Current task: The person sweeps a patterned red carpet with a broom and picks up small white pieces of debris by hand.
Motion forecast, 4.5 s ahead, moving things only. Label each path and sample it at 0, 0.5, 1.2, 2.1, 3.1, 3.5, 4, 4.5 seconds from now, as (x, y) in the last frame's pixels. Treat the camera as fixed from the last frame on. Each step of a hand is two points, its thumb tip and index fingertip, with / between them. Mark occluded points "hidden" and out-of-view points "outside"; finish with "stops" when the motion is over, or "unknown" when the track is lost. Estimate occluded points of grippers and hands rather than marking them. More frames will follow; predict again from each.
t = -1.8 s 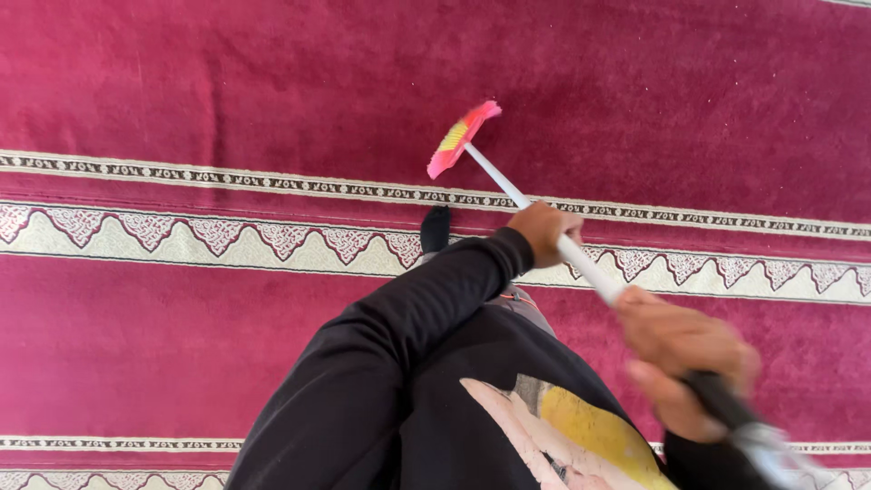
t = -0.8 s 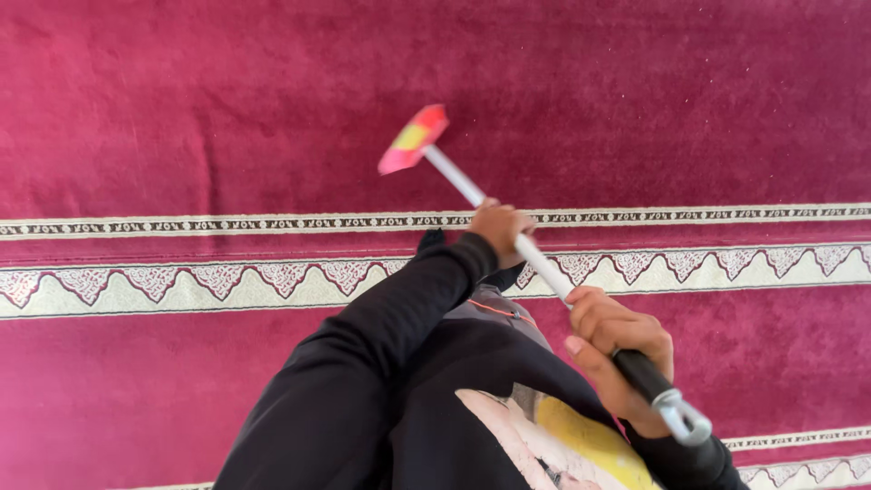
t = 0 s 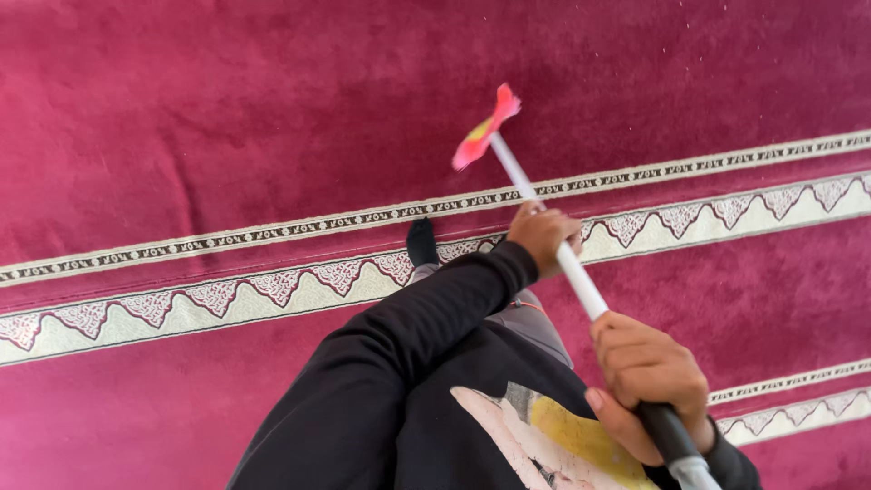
red broom with white handle: (565, 256) (633, 266) (744, 245) (737, 150) (653, 65) (675, 51) outside outside
left hand: (575, 244)/(566, 246) (616, 251)/(605, 256) (694, 233)/(687, 235) (689, 166)/(675, 163) (623, 110)/(607, 97) (623, 87)/(610, 83) (715, 40)/(708, 34) (809, 3)/outside
right hand: (592, 387)/(640, 405) (736, 368)/(767, 386) outside outside (720, 53)/(773, 78) (854, 37)/outside outside outside

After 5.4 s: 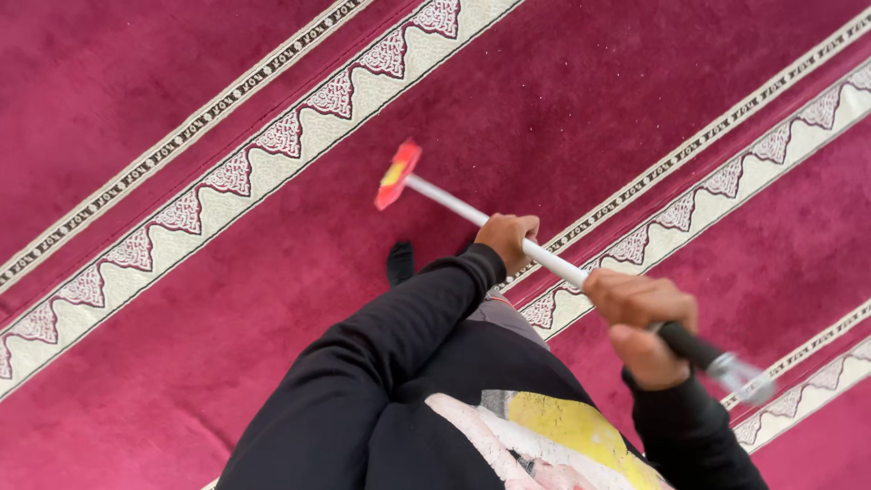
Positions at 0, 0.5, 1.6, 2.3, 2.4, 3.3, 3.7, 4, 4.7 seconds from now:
red broom with white handle: (535, 252) (561, 196) (536, 44) (613, 55) (608, 72) (660, 166) (743, 180) (652, 266) (691, 284)
left hand: (532, 245)/(526, 240) (543, 200)/(541, 195) (544, 84)/(536, 79) (592, 94)/(589, 92) (581, 111)/(580, 107) (621, 188)/(618, 181) (705, 172)/(701, 169) (624, 256)/(623, 250) (649, 264)/(654, 261)
right hand: (620, 320)/(651, 331) (705, 252)/(722, 253) (589, 52)/(629, 66) (763, 45)/(783, 82) (792, 48)/(791, 89) (856, 139)/(867, 156) outside (821, 338)/(849, 332) (830, 364)/(860, 363)

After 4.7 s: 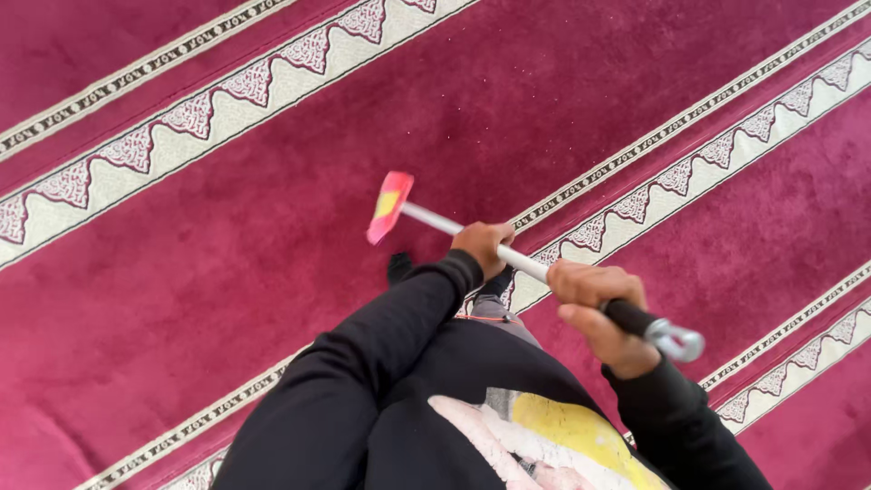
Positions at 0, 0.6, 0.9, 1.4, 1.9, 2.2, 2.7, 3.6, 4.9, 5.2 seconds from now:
red broom with white handle: (506, 255) (614, 267) (688, 244) (647, 245) (603, 247) (601, 265) (593, 270) (639, 236) (626, 137) (673, 55)
left hand: (501, 250)/(504, 246) (589, 257)/(589, 255) (653, 237)/(649, 233) (614, 228)/(611, 228) (581, 234)/(581, 234) (583, 249)/(579, 247) (574, 256)/(567, 257) (603, 227)/(603, 225) (592, 157)/(587, 154) (638, 88)/(634, 82)
right hand: (568, 308)/(601, 311) (716, 343)/(755, 333) outside (765, 336)/(798, 316) (709, 305)/(733, 288) (700, 325)/(725, 304) (674, 339)/(701, 325) (763, 299)/(787, 295) (771, 128)/(796, 130) (804, 64)/(859, 51)

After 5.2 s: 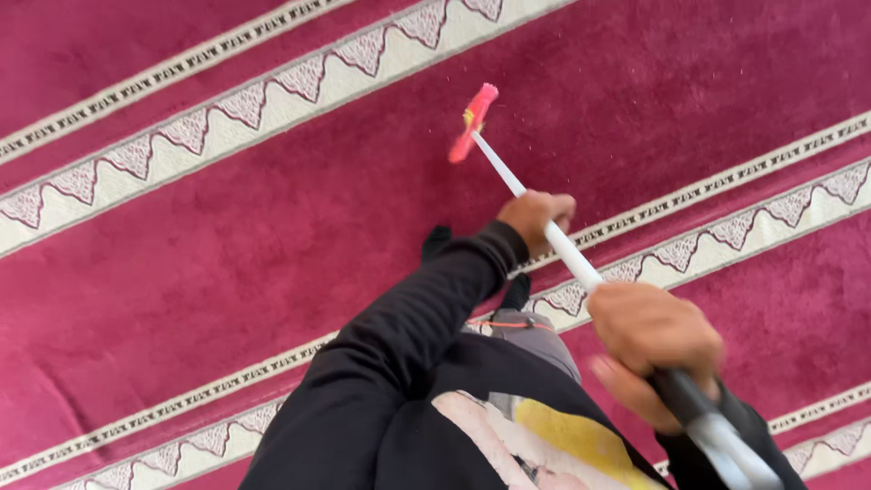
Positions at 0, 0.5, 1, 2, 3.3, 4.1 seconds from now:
red broom with white handle: (557, 237) (507, 232) (551, 223) (656, 294) (609, 303) (727, 369)
left hand: (561, 224)/(555, 218) (515, 225)/(508, 221) (537, 217)/(533, 216) (612, 266)/(597, 267) (594, 270)/(580, 278) (687, 343)/(685, 341)
right hand: (596, 361)/(651, 368) (532, 322)/(576, 327) (624, 255)/(637, 289) (741, 397)/(773, 400) (648, 399)/(686, 399) outside

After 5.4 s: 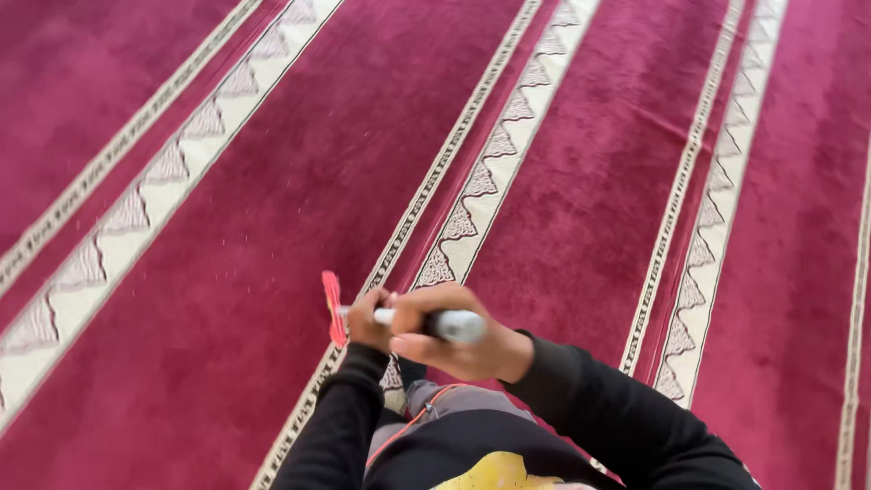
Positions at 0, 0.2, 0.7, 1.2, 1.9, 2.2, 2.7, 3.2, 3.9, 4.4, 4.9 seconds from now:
red broom with white handle: (384, 316) (363, 336) (348, 380) (362, 350) (441, 336) (433, 341) (466, 245) (453, 266) (450, 191) (480, 155) (478, 111)
small white piece of debris: hidden hidden hidden hidden (474, 297) (460, 326) (524, 244) (531, 198) (541, 123) (573, 44) (571, 12)
left hand: (397, 301)/(387, 307) (387, 325)/(379, 327) (373, 359)/(358, 377) (389, 334)/(376, 350) (432, 336)/(430, 325) (425, 313)/(420, 307) (448, 252)/(442, 259) (440, 270)/(433, 281) (455, 203)/(445, 215) (474, 183)/(466, 194) (470, 145)/(459, 156)
right hand: (391, 348)/(414, 343) (458, 395)/(450, 334) (628, 424)/(649, 425) (691, 396)/(696, 394) (493, 300)/(480, 294) (465, 324)/(466, 336) (530, 239)/(524, 255) (538, 194)/(526, 206) (543, 118)/(531, 132) (577, 33)/(564, 56) (576, 6)/(566, 24)

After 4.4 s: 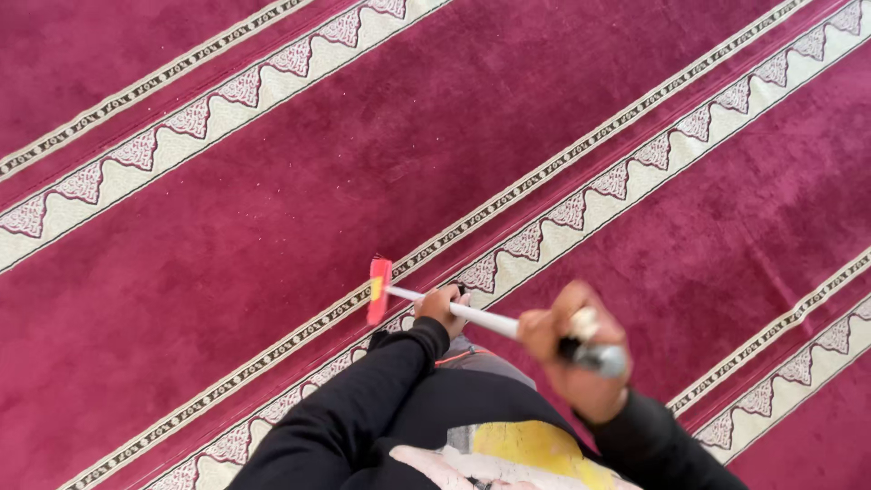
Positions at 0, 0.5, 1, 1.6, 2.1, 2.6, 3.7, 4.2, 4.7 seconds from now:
red broom with white handle: (461, 310) (490, 259) (451, 269) (440, 274) (429, 266) (387, 284) (334, 314) (395, 233) (284, 251)
small white piece of debris: (584, 324) (615, 273) (510, 259) (459, 277) (517, 259) (444, 314) (425, 303) (368, 274) (317, 248)
left hand: (472, 295)/(457, 302) (491, 252)/(473, 258) (456, 275)/(453, 266) (450, 287)/(448, 272) (426, 265)/(416, 266) (418, 267)/(409, 278) (379, 297)/(371, 315) (436, 219)/(428, 233) (323, 241)/(318, 255)
right hand: (592, 321)/(569, 325) (622, 275)/(603, 277) (527, 267)/(502, 266) (472, 283)/(460, 285) (523, 268)/(499, 264) (453, 315)/(448, 319) (430, 297)/(423, 314) (539, 250)/(533, 270) (319, 245)/(323, 253)

